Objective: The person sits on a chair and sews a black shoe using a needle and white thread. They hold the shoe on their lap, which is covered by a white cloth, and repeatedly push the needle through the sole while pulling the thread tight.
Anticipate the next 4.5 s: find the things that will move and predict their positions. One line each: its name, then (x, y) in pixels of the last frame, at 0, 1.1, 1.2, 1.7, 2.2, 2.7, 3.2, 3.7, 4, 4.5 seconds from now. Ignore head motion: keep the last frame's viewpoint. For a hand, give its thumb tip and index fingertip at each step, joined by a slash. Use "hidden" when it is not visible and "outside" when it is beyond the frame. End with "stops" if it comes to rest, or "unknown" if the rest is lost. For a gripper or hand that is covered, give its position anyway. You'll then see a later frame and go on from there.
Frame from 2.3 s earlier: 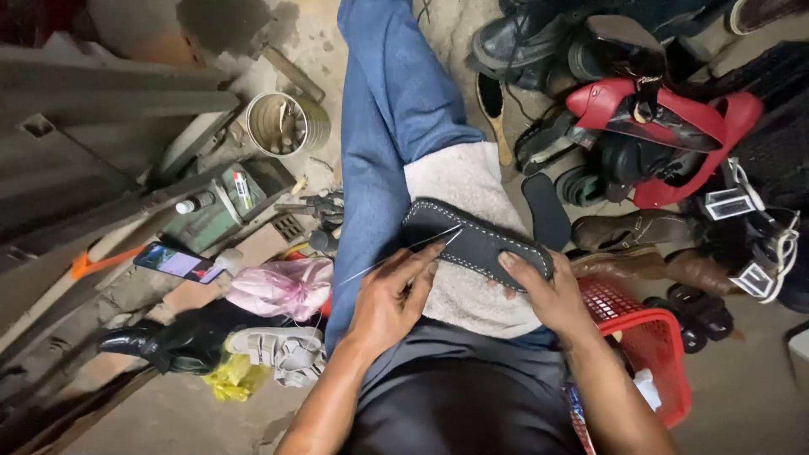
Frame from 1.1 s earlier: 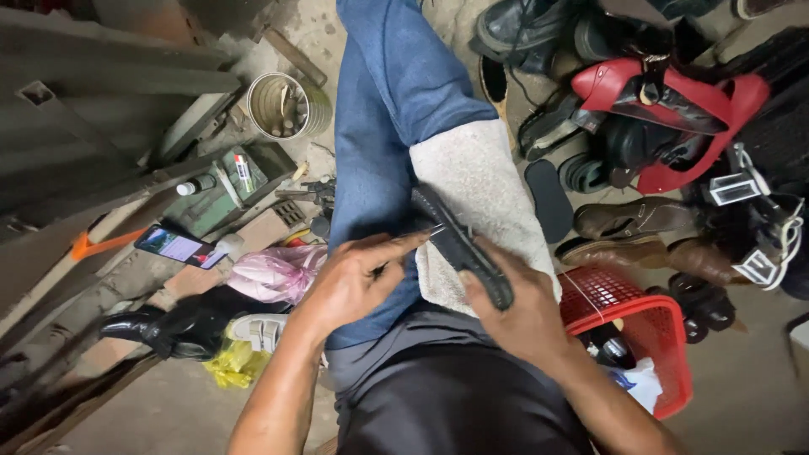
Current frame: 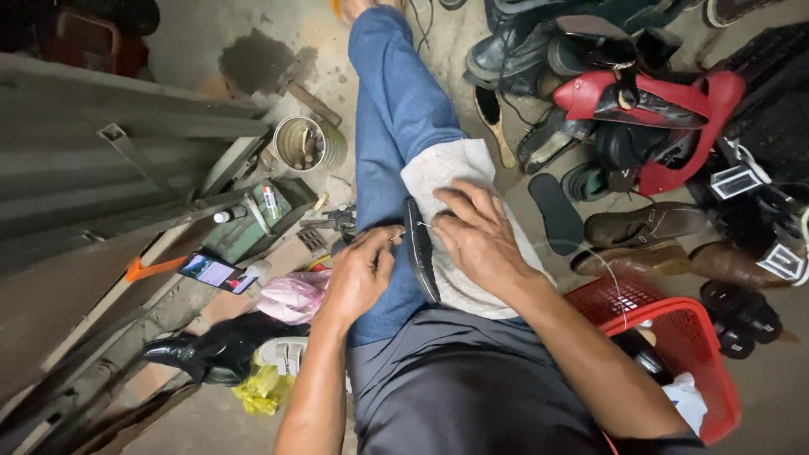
black stitched shoe sole: (421, 250) (419, 248) (417, 250) (406, 251) (427, 242) (430, 242) (435, 241) (427, 244) (423, 248) (418, 251)
sewing needle awl: (397, 236) (355, 259) (366, 258) (366, 251) (394, 254) (398, 253) (388, 295) (273, 413) (295, 321) (391, 256)
white thread: (594, 263) (387, 238) (385, 234) (386, 234) (404, 239) (398, 236) (409, 252) (397, 234) (387, 244) (437, 230)
left hand: (387, 248)/(405, 234) (370, 265)/(345, 287) (384, 260)/(361, 282) (381, 253)/(379, 252) (403, 255)/(406, 269) (393, 253)/(397, 258) (403, 302)/(404, 297) (273, 409)/(283, 416) (303, 320)/(292, 312) (397, 258)/(405, 244)
right hand: (434, 225)/(436, 223) (442, 236)/(433, 234) (440, 244)/(434, 248) (408, 304)/(405, 249) (423, 268)/(440, 244) (428, 262)/(441, 255) (433, 265)/(446, 249) (511, 211)/(511, 206) (460, 227)/(459, 218) (466, 233)/(478, 247)

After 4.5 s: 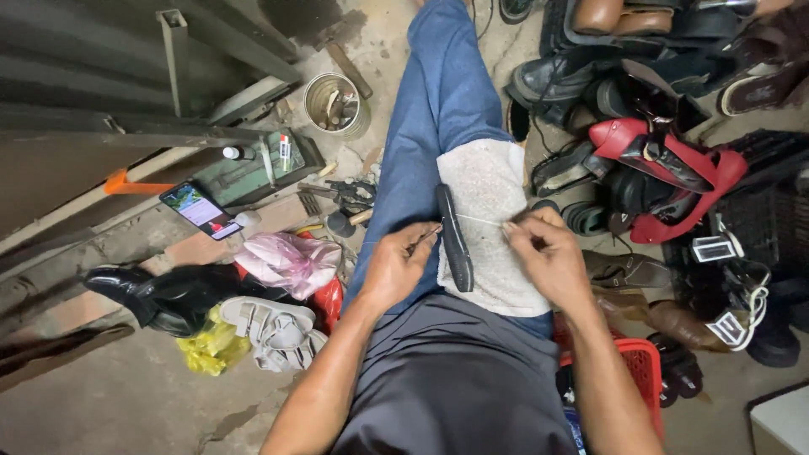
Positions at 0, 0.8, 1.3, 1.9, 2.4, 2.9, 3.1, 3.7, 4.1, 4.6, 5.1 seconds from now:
black stitched shoe sole: (454, 238) (482, 230) (507, 227) (503, 230) (476, 237) (465, 239) (464, 235) (460, 235) (464, 237) (444, 241) (456, 242)
sewing needle awl: (425, 236) (453, 230) (472, 218) (481, 220) (455, 226) (452, 221) (448, 221) (443, 221) (449, 222) (358, 253) (400, 241)
white thread: (478, 221) (390, 240) (479, 215) (400, 243) (587, 313) (470, 214) (470, 212) (465, 218) (468, 219) (408, 235) (427, 226)
left hand: (431, 240)/(440, 228) (456, 235)/(470, 221) (459, 245)/(468, 221) (468, 248)/(482, 227) (442, 239)/(462, 233) (430, 233)/(451, 226) (437, 229)/(448, 223) (439, 224)/(440, 226) (451, 230)/(446, 224) (382, 261)/(344, 273) (417, 244)/(411, 252)
right hand: (507, 230)/(513, 246) (496, 268)/(516, 273) (521, 244)/(519, 244) (520, 246)/(516, 253) (475, 263)/(484, 238) (558, 218)/(570, 202) (490, 225)/(490, 204) (480, 240)/(468, 240) (480, 225)/(469, 215) (480, 231)/(471, 223) (514, 281)/(513, 296)

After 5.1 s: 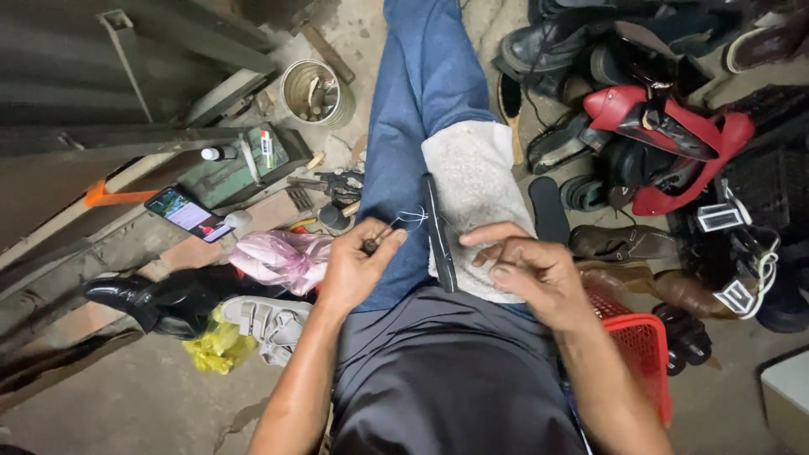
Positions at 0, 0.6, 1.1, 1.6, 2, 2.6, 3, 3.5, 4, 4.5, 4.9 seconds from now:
black stitched shoe sole: (440, 233) (451, 228) (454, 225) (455, 224) (456, 224) (455, 222) (456, 226) (447, 230) (443, 231) (460, 228) (473, 225)
sewing needle awl: (383, 234) (420, 233) (427, 219) (398, 239) (425, 237) (427, 216) (276, 287) (258, 340) (411, 231) (435, 229) (444, 229)
white thread: (410, 217) (431, 220) (436, 212) (425, 214) (393, 217) (438, 209) (377, 235) (412, 224) (423, 222) (366, 246) (375, 246)
left hand: (401, 236)/(395, 246) (428, 237)/(423, 252) (430, 223)/(423, 219) (411, 242)/(412, 233) (440, 246)/(438, 236) (432, 222)/(432, 215) (289, 289)/(285, 285) (259, 349)/(254, 345) (418, 239)/(413, 217) (439, 237)/(449, 222) (446, 234)/(461, 219)
right hand: (496, 273)/(496, 287) (442, 254)/(455, 226) (452, 253)/(463, 220) (452, 252)/(465, 220) (450, 249)/(461, 223) (450, 251)/(462, 225) (447, 254)/(461, 227) (558, 213)/(566, 213) (458, 231)/(460, 228) (456, 286)/(467, 216) (476, 253)/(504, 274)

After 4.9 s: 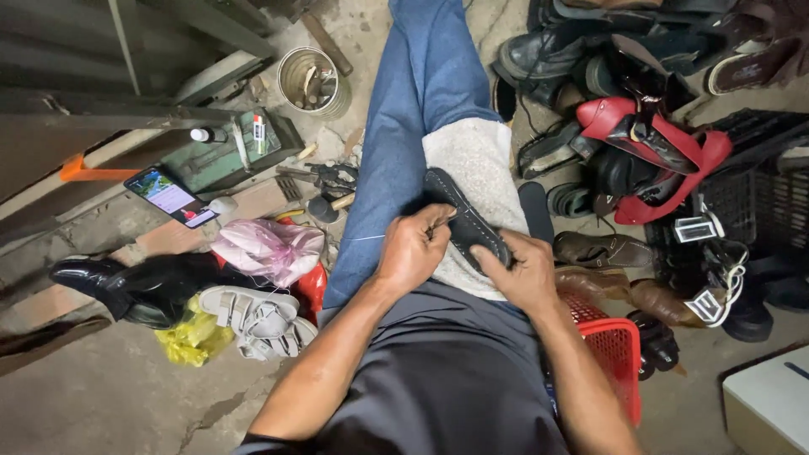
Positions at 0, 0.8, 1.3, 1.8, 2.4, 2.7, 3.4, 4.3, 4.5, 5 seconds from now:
black stitched shoe sole: (468, 219) (489, 217) (485, 217) (461, 223) (450, 228) (452, 229) (451, 217) (447, 211) (430, 212) (457, 214)
sewing needle awl: (439, 222) (475, 211) (471, 211) (446, 216) (436, 215) (434, 215) (433, 204) (367, 222) (373, 219) (418, 217)
white thread: (368, 238) (409, 230) (403, 232) (574, 311) (450, 212) (465, 224) (463, 202) (409, 204) (406, 209) hidden
left hand: (441, 227)/(455, 213) (459, 238)/(473, 216) (451, 238)/(469, 219) (419, 236)/(449, 221) (416, 233)/(434, 224) (420, 229)/(437, 223) (430, 206)/(427, 210) (389, 230)/(358, 241) (389, 220)/(378, 241) (431, 216)/(438, 210)
right hand: (471, 247)/(497, 268) (512, 231)/(509, 247) (506, 230)/(503, 244) (463, 252)/(476, 228) (514, 210)/(518, 198) (475, 237)/(467, 230) (470, 222)/(463, 186) (479, 220)/(458, 212) (498, 235)/(477, 240) (437, 256)/(468, 198)

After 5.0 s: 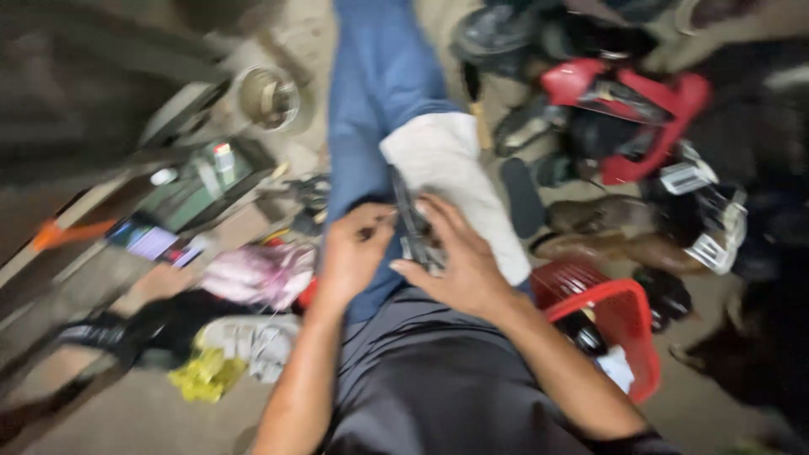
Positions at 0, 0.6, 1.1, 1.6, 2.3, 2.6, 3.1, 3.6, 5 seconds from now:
black stitched shoe sole: (408, 217) (410, 212) (415, 206) (399, 210) (393, 214) (393, 216) (407, 208) (411, 198) (443, 201)
sewing needle awl: (377, 225) (365, 230) (376, 218) (207, 385) (345, 226) (368, 223) (372, 214) (375, 205) (439, 199)
white thread: hidden hidden (386, 196) (368, 208) (364, 209) (419, 208) (490, 237) (569, 269) (378, 212)
left hand: (389, 221)/(395, 214) (369, 228)/(363, 243) (382, 227)/(388, 219) (205, 376)/(213, 397) (352, 232)/(338, 204) (371, 230)/(378, 211) (386, 230)/(393, 207) (377, 212)/(381, 195) (424, 230)/(438, 206)
right hand: (395, 263)/(417, 199) (404, 258)/(421, 220) (415, 249)/(432, 231) (493, 184)/(499, 199) (410, 215)/(421, 227) (446, 215)/(453, 236) (406, 260)/(421, 221) (406, 237)/(428, 222) (471, 226)/(469, 220)

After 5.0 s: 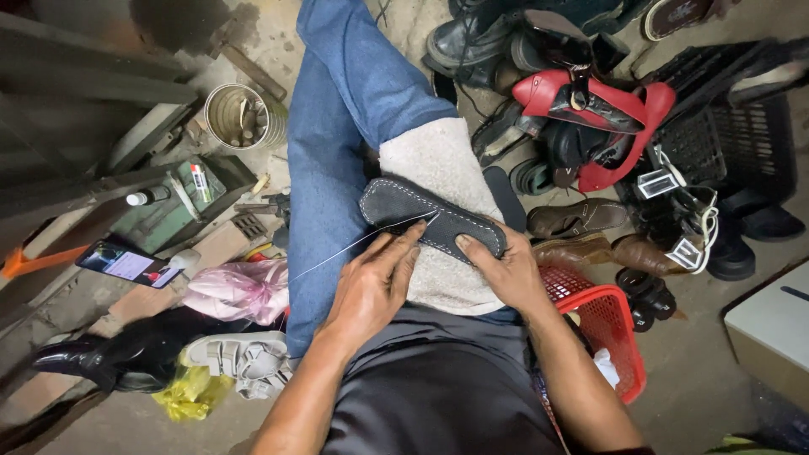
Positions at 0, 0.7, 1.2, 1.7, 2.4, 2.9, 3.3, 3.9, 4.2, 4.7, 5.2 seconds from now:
black stitched shoe sole: (432, 221) (402, 244) (374, 243) (370, 243) (367, 243) (369, 238) (367, 240) (379, 232) (375, 231) (381, 226) (373, 236)
sewing needle awl: (429, 221) (387, 240) (354, 240) (352, 239) (310, 259) (310, 255) (347, 237) (346, 235) (340, 253) (204, 420) (245, 310)
white thread: (367, 236) (534, 294) (405, 225) (384, 248) (337, 245) (340, 232) (358, 223) (358, 226) (357, 237) (333, 249) (329, 252)
left hand: (414, 252)/(428, 227) (365, 261)/(391, 242) (343, 252)/(359, 241) (351, 239)/(357, 241) (328, 265)/(295, 291) (322, 255)/(321, 284) (356, 239)/(357, 230) (349, 239)/(343, 238) (351, 262)/(352, 259) (215, 420)/(216, 435) (259, 310)/(245, 296)
right hand: (462, 245)/(459, 239) (404, 272)/(415, 242) (457, 216)/(462, 207) (399, 249)/(387, 247) (394, 232)/(386, 220) (408, 272)/(404, 277) (363, 286)/(375, 225) (392, 279)/(402, 247) (384, 283)/(399, 245) (433, 228)/(432, 229) (392, 242)/(386, 223)

